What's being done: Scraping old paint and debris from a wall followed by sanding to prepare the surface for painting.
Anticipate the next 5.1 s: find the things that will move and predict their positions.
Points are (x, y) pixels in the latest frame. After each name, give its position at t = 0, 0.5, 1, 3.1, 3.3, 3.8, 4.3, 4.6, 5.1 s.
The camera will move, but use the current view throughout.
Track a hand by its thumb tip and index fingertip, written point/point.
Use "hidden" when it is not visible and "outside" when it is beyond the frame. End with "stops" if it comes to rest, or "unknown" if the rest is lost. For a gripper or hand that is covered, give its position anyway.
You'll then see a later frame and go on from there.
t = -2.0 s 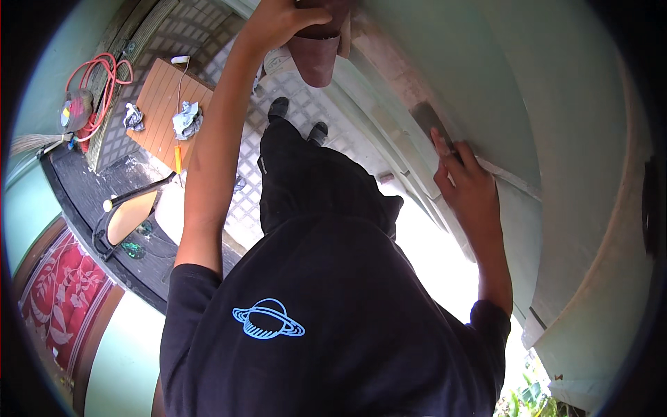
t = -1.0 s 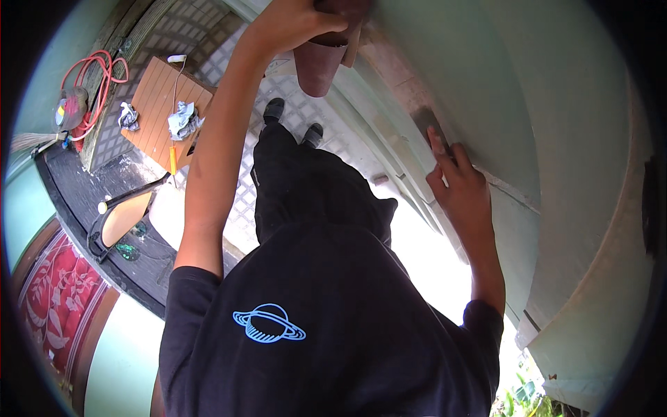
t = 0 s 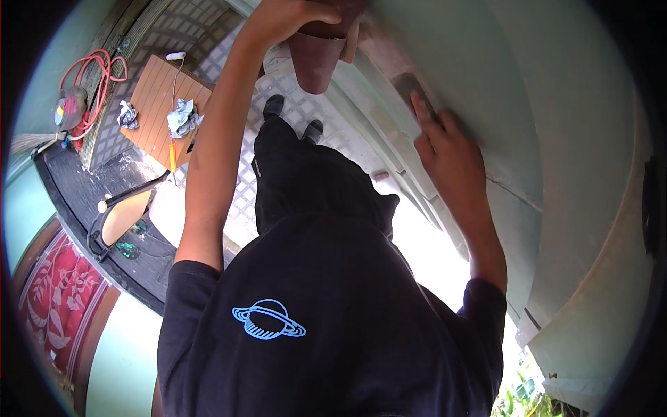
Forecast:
metal paint scraper: (416, 98) (413, 90) (420, 102) (420, 107) (421, 108) (421, 112) (422, 117) (412, 92) (418, 99)
folded reddish-brown sandpaper: (320, 47) (323, 46) (323, 47) (328, 49) (320, 49) (321, 50) (300, 35) (290, 12) (285, 16)
left hand: (332, 18)/(320, 5) (337, 17)/(321, 4) (335, 16)/(314, 3) (334, 18)/(316, 4) (333, 19)/(314, 6) (324, 18)/(315, 7) (288, 22)/(281, 0) outside outside
right hand: (424, 144)/(416, 100) (421, 130)/(412, 90) (428, 142)/(420, 103) (425, 144)/(416, 103) (427, 149)/(418, 109) (428, 150)/(418, 111) (425, 152)/(419, 117) (417, 127)/(410, 95) (422, 134)/(418, 100)

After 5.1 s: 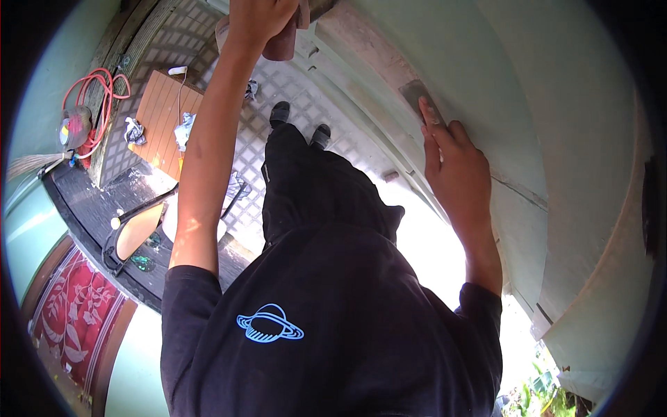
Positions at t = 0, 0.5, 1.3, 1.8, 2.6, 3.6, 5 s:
metal paint scraper: (422, 104) (419, 104) (421, 122) (421, 111) (424, 122) (416, 115) (410, 116)
folded reddish-brown sandpaper: (283, 30) (279, 36) (277, 38) (277, 34) (305, 34) stops
right hand: (429, 139)/(422, 106) (426, 139)/(419, 107) (425, 152)/(421, 121) (421, 137)/(418, 106) (425, 149)/(422, 117) (415, 140)/(414, 109) (404, 137)/(410, 105)

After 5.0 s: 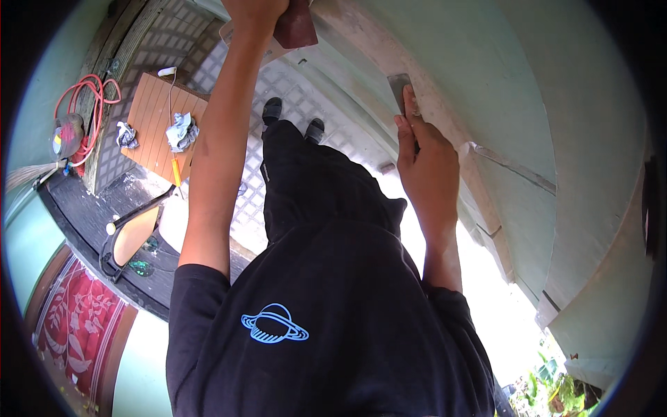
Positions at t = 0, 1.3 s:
folded reddish-brown sandpaper: (296, 23) (288, 6)

